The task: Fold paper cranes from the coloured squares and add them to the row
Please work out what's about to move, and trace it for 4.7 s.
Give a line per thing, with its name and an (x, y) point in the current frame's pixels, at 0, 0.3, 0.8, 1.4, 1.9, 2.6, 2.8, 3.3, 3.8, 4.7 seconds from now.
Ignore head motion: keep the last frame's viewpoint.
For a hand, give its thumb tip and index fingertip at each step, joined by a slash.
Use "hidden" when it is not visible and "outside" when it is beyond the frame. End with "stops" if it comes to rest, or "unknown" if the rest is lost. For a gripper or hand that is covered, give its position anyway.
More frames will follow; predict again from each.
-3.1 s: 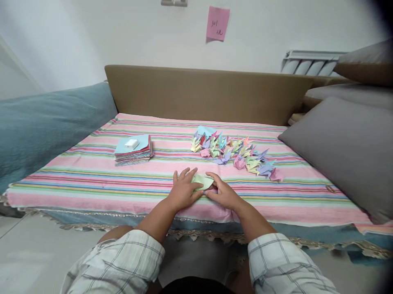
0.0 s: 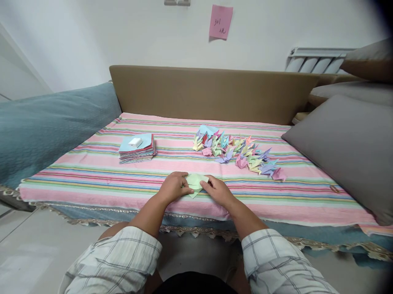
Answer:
left hand: (193, 192)/(189, 190) (194, 191)/(195, 171) (204, 194)/(200, 172) (205, 190)/(202, 178) (201, 187)/(200, 187) (200, 187)/(200, 186) (200, 187)/(201, 186) (197, 181)/(198, 175) (193, 180)/(194, 178) (191, 181)/(196, 171)
right hand: (200, 182)/(200, 181) (200, 196)/(198, 179) (205, 185)/(202, 179) (207, 182)/(206, 175) (206, 187)/(204, 189) (206, 184)/(208, 189) (206, 185)/(209, 190) (206, 186)/(206, 180) (205, 181)/(204, 179) (205, 187)/(200, 184)

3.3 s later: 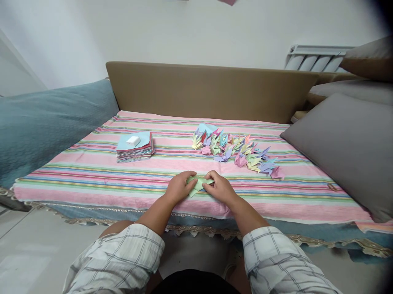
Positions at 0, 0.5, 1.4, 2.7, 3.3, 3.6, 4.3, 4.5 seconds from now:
left hand: (196, 180)/(197, 174) (191, 179)/(192, 177) (189, 180)/(195, 170) (201, 179)/(199, 178) (199, 179)/(199, 179) (190, 179)/(192, 178) (183, 182)/(187, 181) (183, 183)/(187, 182)
right hand: (204, 184)/(205, 179) (203, 179)/(203, 178) (203, 186)/(199, 183) (204, 186)/(204, 183) (209, 180)/(208, 177) (208, 181)/(206, 180) (205, 182)/(198, 179) (204, 182)/(195, 179)

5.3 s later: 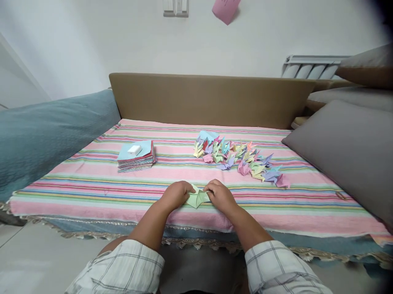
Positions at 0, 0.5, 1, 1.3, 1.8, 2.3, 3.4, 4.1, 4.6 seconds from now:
left hand: (186, 195)/(195, 193) (186, 196)/(197, 189) (195, 203)/(200, 198) (191, 201)/(202, 192) (192, 201)/(193, 198) (193, 198)/(189, 202) (178, 193)/(178, 192) (199, 215)/(206, 205) (200, 217)/(205, 205)
right hand: (210, 192)/(203, 192) (209, 192)/(204, 190) (209, 195)/(204, 186) (209, 195)/(202, 194) (204, 201)/(203, 204) (202, 198)/(203, 201) (202, 198)/(202, 200) (208, 199)/(209, 199) (211, 196)/(213, 200)

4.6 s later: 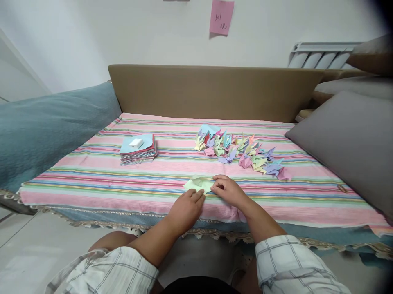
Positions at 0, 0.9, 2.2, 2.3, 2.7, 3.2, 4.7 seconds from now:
left hand: (201, 207)/(206, 197) (201, 208)/(208, 194) (203, 206)/(210, 193) (202, 205)/(210, 193) (202, 206)/(210, 193) (204, 212)/(210, 193) (201, 191)/(205, 186)
right hand: (212, 188)/(213, 192) (220, 189)/(214, 191) (221, 205)/(212, 192) (224, 205)/(216, 192) (226, 190)/(223, 191) (217, 188)/(216, 186) (215, 187)/(211, 185)

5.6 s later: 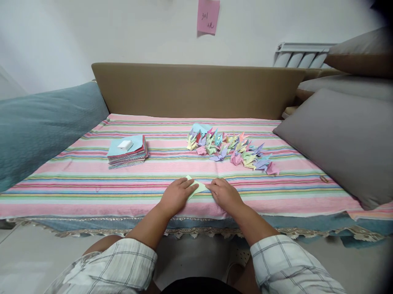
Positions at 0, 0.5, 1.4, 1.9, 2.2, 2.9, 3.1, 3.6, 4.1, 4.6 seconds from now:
light green origami paper: (196, 187) (196, 186) (186, 188) stops
left hand: (189, 192)/(198, 186) (191, 192)/(199, 186) (181, 185)/(181, 182) (179, 185)/(179, 184) (179, 185)/(181, 183) (177, 184)/(183, 182) (176, 184)/(180, 182) (175, 184)/(178, 186) (176, 187)/(177, 189) (176, 188)/(185, 177)
right hand: (210, 189)/(205, 188) (210, 190)/(200, 181) (193, 197)/(188, 183) (189, 197)/(187, 184) stops

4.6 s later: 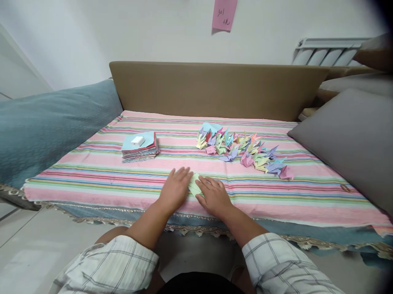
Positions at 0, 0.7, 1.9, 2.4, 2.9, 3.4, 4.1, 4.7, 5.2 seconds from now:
left hand: (185, 185)/(194, 174) (197, 205)/(203, 185) (198, 203)/(204, 185) (199, 204)/(206, 186) (199, 204)/(206, 188) (198, 204)/(206, 187) (198, 204)/(206, 186) (199, 204)/(206, 186) (197, 203)/(202, 181)
right hand: (197, 195)/(195, 181) (200, 195)/(202, 177) (215, 185)/(212, 179) (224, 189)/(215, 184) (207, 201)/(205, 186) (217, 196)/(217, 188) (200, 200)/(202, 179) (216, 195)/(223, 176) (201, 206)/(203, 182)

